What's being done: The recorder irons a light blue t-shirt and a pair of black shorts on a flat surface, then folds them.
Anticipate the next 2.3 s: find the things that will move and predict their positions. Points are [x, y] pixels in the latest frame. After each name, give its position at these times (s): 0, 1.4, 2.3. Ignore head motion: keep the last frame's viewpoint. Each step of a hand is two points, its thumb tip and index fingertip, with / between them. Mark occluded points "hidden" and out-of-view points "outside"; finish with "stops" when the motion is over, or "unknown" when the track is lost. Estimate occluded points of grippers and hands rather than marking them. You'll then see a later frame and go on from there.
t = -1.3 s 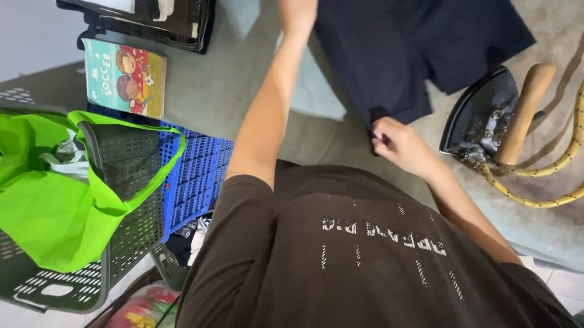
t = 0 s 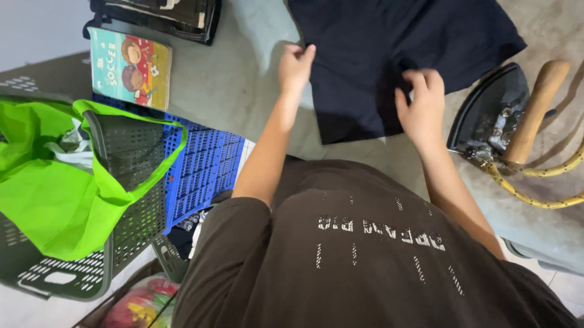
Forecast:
black shorts: [391, 53] [378, 57] [378, 57]
steam iron with wooden handle: [505, 115] [505, 115] [360, 75]
left hand: [311, 50]/[296, 50] [296, 58]/[287, 63] [314, 151]/[322, 142]
right hand: [400, 91]/[407, 77] [407, 130]/[405, 114] [366, 82]/[367, 53]

